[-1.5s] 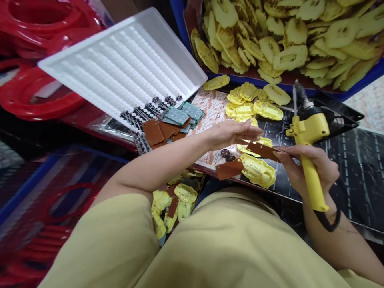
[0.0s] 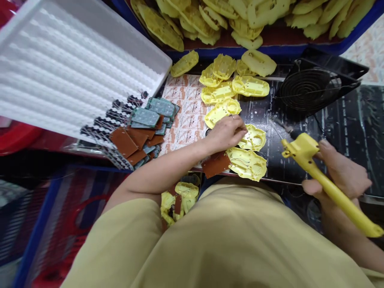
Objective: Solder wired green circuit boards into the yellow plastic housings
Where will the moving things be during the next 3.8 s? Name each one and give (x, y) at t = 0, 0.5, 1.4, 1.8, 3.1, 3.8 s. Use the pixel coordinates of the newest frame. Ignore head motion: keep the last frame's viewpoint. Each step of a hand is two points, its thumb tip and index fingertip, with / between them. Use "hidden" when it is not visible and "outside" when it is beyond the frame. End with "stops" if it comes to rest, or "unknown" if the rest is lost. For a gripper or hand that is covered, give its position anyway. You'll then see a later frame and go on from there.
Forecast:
yellow soldering gun: (309, 162) (295, 167) (292, 164) (300, 164) (299, 167) (305, 168)
right hand: (297, 174)/(314, 145) (287, 167)/(294, 162) (286, 166)/(291, 168) (290, 165)/(303, 156) (290, 174)/(296, 176) (296, 171)/(297, 173)

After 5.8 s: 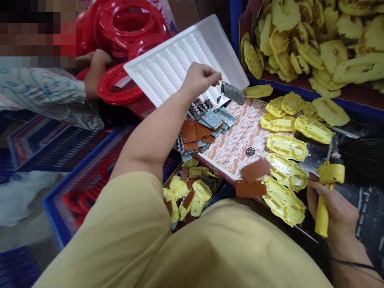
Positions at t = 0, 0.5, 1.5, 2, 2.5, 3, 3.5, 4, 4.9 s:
yellow soldering gun: (327, 182) (338, 166) (353, 195) (336, 160) (337, 172) (368, 219) (344, 204) (373, 213) (362, 208)
wired green circuit board: (233, 93) (300, 165) (333, 199) (256, 148) (264, 154) (268, 153) hidden hidden hidden
yellow plastic housing: (287, 146) (287, 146) (287, 146) (287, 146) (314, 154) (323, 159) stops
left hand: (233, 71)/(219, 81) (305, 123)/(287, 129) (348, 172)/(329, 165) (280, 142)/(283, 142) (289, 149)/(292, 151) (293, 149)/(295, 153) (295, 150)/(296, 153) (295, 150)/(296, 153) (301, 150)/(304, 153)
right hand: (306, 185)/(303, 181) (296, 180)/(314, 173) (311, 190)/(320, 192) (310, 167)/(310, 160) (318, 177)/(312, 172) (352, 212)/outside (331, 202)/(340, 208) (351, 207)/(359, 213) (350, 206)/(372, 198)

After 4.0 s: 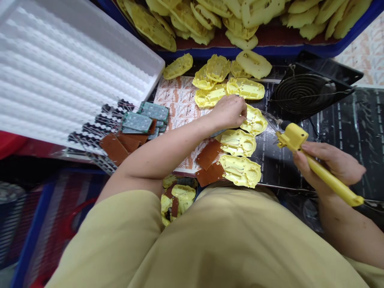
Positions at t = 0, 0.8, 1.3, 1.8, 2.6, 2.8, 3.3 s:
yellow soldering gun: (301, 148) (294, 148) (289, 146) (297, 149) (309, 149) stops
brown-backed circuit board: (210, 174) (210, 174) (210, 174) (210, 174) (210, 174) (214, 173) (207, 158)
wired green and brown circuit board: (208, 154) (208, 154) (208, 154) (208, 154) (208, 154) (214, 150) (215, 138)
wired green circuit board: hidden hidden hidden (220, 128) (220, 128) (220, 128) (226, 121)
left hand: (239, 118)/(242, 120) (244, 116)/(248, 118) (242, 117)/(246, 120) (243, 117)/(249, 117) (222, 152)/(228, 114) (215, 183)/(225, 145) (217, 160)/(226, 119)
right hand: (288, 150)/(293, 153) (288, 150)/(296, 137) (280, 148)/(285, 149) (289, 150)/(296, 153) (302, 156)/(310, 140) (302, 153)/(310, 140) (305, 153)/(309, 143)

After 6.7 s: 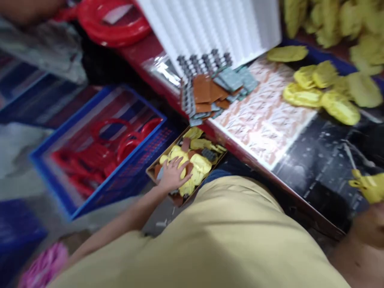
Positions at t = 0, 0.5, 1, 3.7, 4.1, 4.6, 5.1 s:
yellow soldering gun: hidden hidden outside (348, 176) (369, 163) outside outside
wired green and brown circuit board: hidden hidden hidden (252, 32) (310, 128) (328, 163) (337, 161)
yellow plastic housing: (340, 107) (342, 109) (280, 134) (302, 166) (309, 167) stops
yellow plastic housing: (364, 89) (364, 90) (311, 132) (310, 138) stops
yellow plastic housing: (325, 74) (327, 70) (310, 74) stops
left hand: (192, 172)/(190, 163) (333, 105)/(348, 93) (305, 144)/(320, 131) (236, 39)/(234, 37) (308, 120)/(291, 107) (347, 142)/(314, 137) (372, 166)/(315, 152)

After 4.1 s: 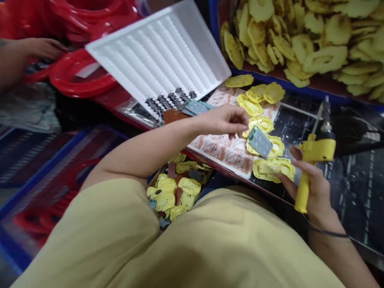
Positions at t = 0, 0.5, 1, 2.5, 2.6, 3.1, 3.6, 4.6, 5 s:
yellow soldering gun: (310, 158) (322, 172) (330, 172) (348, 183) (348, 181) (336, 182) (308, 169) (330, 219) (316, 208)
wired green and brown circuit board: (259, 142) (282, 166) (280, 166) (299, 180) (299, 180) (293, 184) (243, 165) (239, 167) (240, 167)
left hand: (254, 136)/(242, 127) (286, 148)/(267, 146) (295, 166)/(268, 159) (283, 166)/(273, 165) (289, 166)/(275, 163) (321, 185)/(289, 168) (270, 155)/(269, 155) (266, 163)/(265, 165) (266, 163)/(265, 166)
right hand: (273, 176)/(286, 165) (268, 191)/(301, 177) (278, 181)/(305, 173) (307, 184)/(322, 186) (306, 184)/(321, 186) (301, 184)/(309, 187) (282, 183)/(289, 173) (317, 220)/(328, 211) (312, 213)/(314, 215)

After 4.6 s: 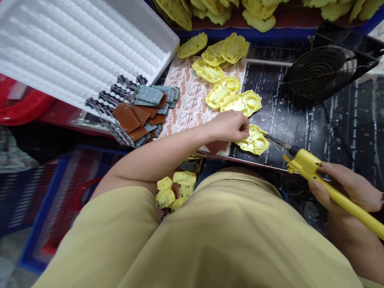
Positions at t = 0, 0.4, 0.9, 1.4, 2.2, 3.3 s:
yellow soldering gun: (312, 172) (296, 166) (303, 167) (308, 166) (298, 166) (302, 177)
right hand: (301, 176)/(309, 164) (293, 171)/(295, 172) (302, 176)/(299, 171) (303, 170)/(306, 168) (295, 171)/(303, 161) (299, 180)/(303, 173)

